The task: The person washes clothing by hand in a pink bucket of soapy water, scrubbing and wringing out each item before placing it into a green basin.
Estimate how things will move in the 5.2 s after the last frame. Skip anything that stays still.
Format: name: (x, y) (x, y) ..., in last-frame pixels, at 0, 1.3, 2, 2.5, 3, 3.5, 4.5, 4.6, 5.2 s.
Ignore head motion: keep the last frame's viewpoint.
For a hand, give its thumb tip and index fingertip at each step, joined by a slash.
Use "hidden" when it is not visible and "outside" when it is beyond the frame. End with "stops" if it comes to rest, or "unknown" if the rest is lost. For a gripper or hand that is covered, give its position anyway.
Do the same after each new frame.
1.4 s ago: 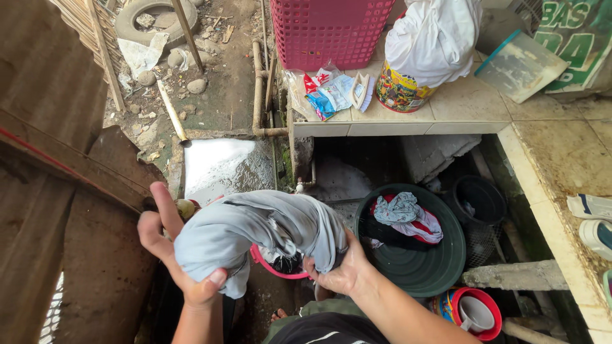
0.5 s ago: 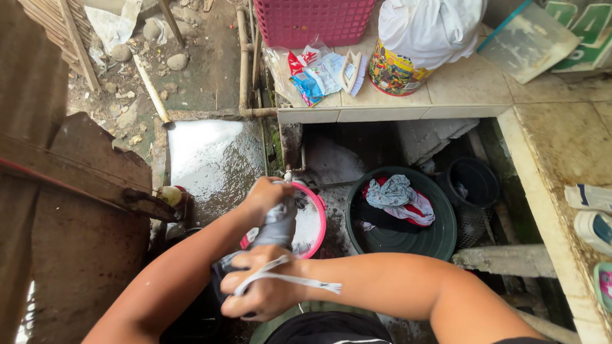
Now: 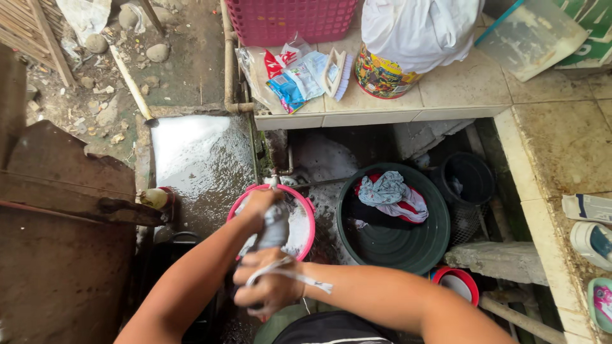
light gray drawstring shorts: (272, 229) (435, 227) (392, 195) stops
light gray garment: hidden (263, 211) (263, 211) (263, 211) (263, 211) (263, 211) (258, 226) (255, 227) (249, 239)
left hand: (281, 195)/(282, 198) (266, 251)/(265, 251) (261, 273)/(256, 271) (259, 301)/(251, 296) (250, 313)/(243, 308) (244, 282)/(238, 273) (238, 241)/(242, 243) (252, 230)/(253, 231) (259, 254)/(262, 243)
right hand: (252, 309)/(250, 296) (494, 218)/(497, 234) (379, 197)/(375, 195) (325, 224)/(326, 215) (280, 226)/(284, 206) (253, 232)/(262, 197) (273, 221)/(269, 221) (269, 220)/(266, 220) (268, 189)/(269, 188)

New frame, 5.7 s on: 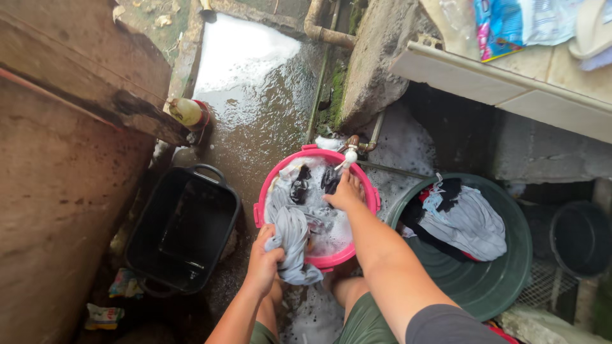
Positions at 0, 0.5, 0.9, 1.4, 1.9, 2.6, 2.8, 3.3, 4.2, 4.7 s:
light gray garment: (289, 234) (303, 225) (315, 284) stops
black shorts: (331, 180) (318, 192) (333, 209) (355, 229) (402, 247) (332, 219) (339, 233) (334, 264) (361, 280) (386, 343)
left hand: (282, 256)/(286, 241) (324, 259)/(317, 240) (307, 246)/(301, 238) (333, 252)/(317, 197) (312, 200)/(315, 190) (332, 191)/(340, 185) (352, 176)/(351, 180) (350, 187)/(355, 198) (349, 277)/(347, 206) (243, 237)/(251, 192)
right hand: (327, 196)/(346, 169) (323, 197)/(325, 193) (342, 198)/(344, 195) (388, 209)/(393, 205) outside (362, 236)/(368, 210) (332, 263)/(340, 226) (328, 245)/(367, 215) (401, 296)/(448, 255) (576, 294)/outside

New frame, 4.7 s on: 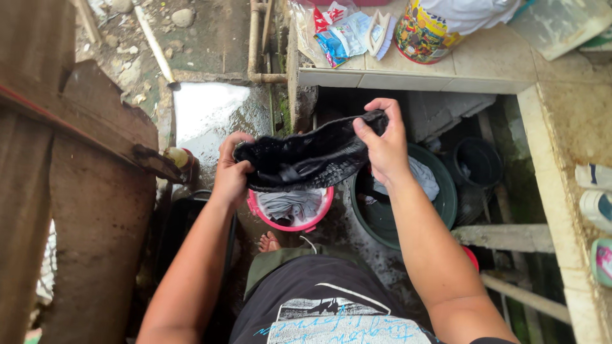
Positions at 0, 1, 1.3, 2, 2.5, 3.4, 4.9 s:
black shorts: (306, 158) (343, 104) (365, 54) (324, 160) (365, 140) (323, 161) (301, 204)
left hand: (250, 169)/(249, 142) (190, 63)/(205, 50) outside (250, 126)/(253, 120) (309, 103)/(281, 25) (292, 162)/(278, 134) (288, 217)/(286, 200)
right hand: (354, 123)/(369, 108) outside outside (404, 96)/(387, 101) (457, 52)/(439, 20) (351, 138)/(344, 132) (304, 225)/(311, 207)

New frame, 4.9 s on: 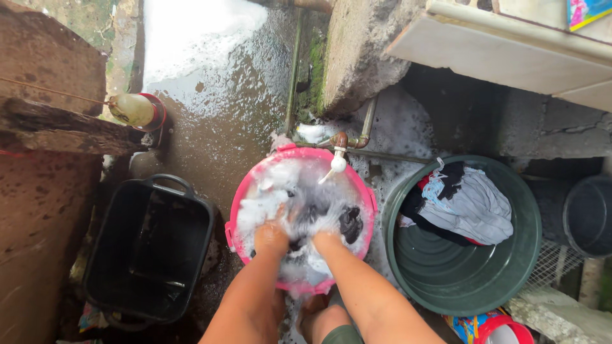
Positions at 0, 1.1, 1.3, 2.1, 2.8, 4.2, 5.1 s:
black shorts: (306, 212) (350, 311) outside hidden (309, 232) (298, 226) hidden
left hand: (283, 232)/(286, 204) (258, 319)/(259, 259) outside unknown
right hand: (305, 244)/(319, 215) (414, 296)/(442, 228) outside/(583, 271) unknown

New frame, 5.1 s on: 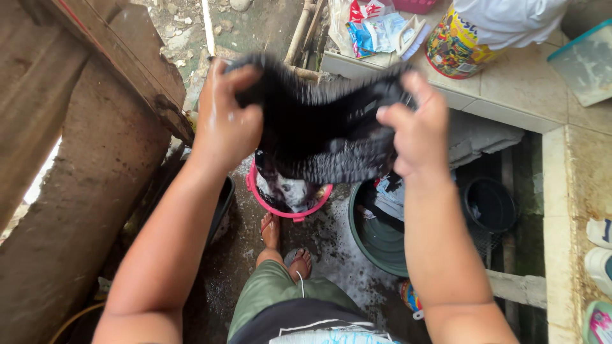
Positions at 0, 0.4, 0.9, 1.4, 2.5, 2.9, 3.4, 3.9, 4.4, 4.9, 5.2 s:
black shorts: (320, 124) (383, 101) (306, 164) (287, 191) (288, 208) (289, 191) (304, 136) (357, 100) (308, 149) (294, 193) (292, 200)
left hand: (249, 109)/(248, 75) (280, 31)/(265, 40) (269, 149)/(274, 137) (269, 192)/(279, 178) (267, 214)/(275, 210) (246, 190)/(250, 184) (220, 116)/(223, 94) (202, 49)/(201, 31) (275, 129)/(279, 111) (277, 192)/(279, 183) (282, 204)/(286, 199)
right hand: (379, 114)/(385, 85) (473, 22)/outside (335, 150)/(333, 139) (307, 204)/(305, 190) (302, 219)/(300, 208) (326, 193)/(325, 184) (379, 137)/(374, 108) (557, 43)/outside (341, 138)/(333, 112) (313, 200)/(312, 187) (304, 219)/(304, 201)

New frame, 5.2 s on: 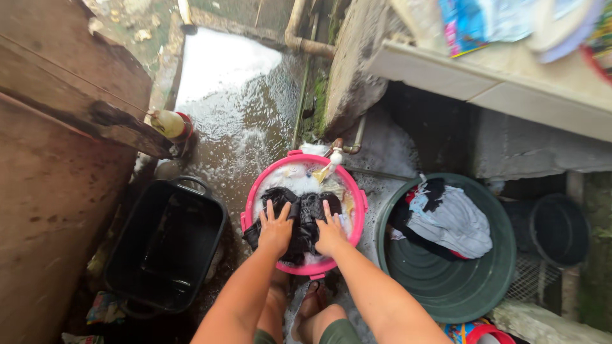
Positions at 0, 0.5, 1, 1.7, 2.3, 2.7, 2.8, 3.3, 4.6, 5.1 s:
black shorts: (299, 220) (286, 252) (299, 223) (390, 308) hidden hidden hidden (112, 98) (340, 183) (325, 173)
left hand: (286, 228)/(291, 219) (286, 242)/(288, 238) (255, 228)/(257, 211) (258, 275)/(194, 231) unknown
right hand: (317, 245)/(316, 217) (307, 243)/(306, 225) (338, 228)/(334, 220) (590, 246)/(600, 223) unknown

